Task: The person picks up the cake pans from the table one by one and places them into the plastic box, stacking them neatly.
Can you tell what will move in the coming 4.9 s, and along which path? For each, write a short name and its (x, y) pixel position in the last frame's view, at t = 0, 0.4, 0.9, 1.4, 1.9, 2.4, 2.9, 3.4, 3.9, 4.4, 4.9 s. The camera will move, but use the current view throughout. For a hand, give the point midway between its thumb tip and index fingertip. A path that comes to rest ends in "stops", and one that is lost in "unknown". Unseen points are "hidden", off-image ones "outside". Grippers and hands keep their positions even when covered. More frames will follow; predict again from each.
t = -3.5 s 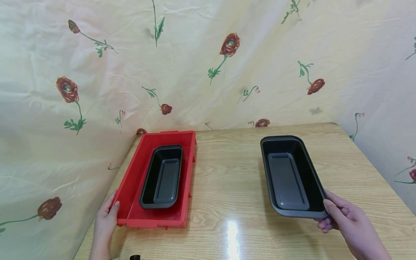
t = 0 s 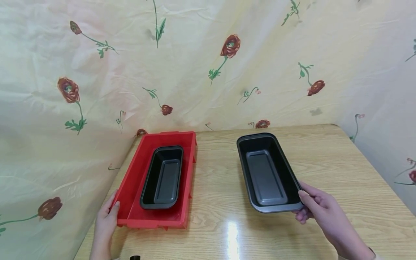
black rectangular cake pan: (269, 173) (264, 172) (259, 172) (255, 172) (251, 172) (245, 172) (240, 172) (237, 172) (232, 171) (226, 172) (222, 173)
right hand: (304, 186) (299, 184) (293, 183) (288, 183) (284, 183) (278, 182) (273, 182) (269, 181) (263, 179) (258, 180) (253, 180)

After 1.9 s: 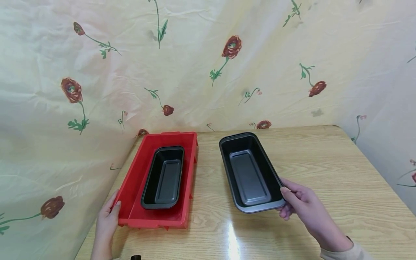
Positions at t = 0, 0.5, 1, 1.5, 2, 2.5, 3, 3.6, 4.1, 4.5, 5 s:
black rectangular cake pan: (252, 173) (246, 172) (241, 173) (238, 172) (233, 171) (227, 172) (223, 173) (220, 174) (215, 175) (211, 175) (205, 175)
right hand: (285, 184) (279, 183) (274, 182) (269, 181) (264, 180) (259, 180) (254, 180) (250, 180) (244, 181) (239, 181) (234, 181)

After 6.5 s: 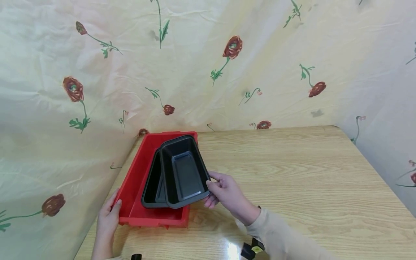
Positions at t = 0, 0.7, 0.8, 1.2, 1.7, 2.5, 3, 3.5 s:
black rectangular cake pan: (185, 172) (174, 172) (171, 172) (164, 172) (163, 174) stops
right hand: (210, 177) (196, 180) (194, 180) (186, 179) (183, 180) (182, 180) (180, 188) unknown

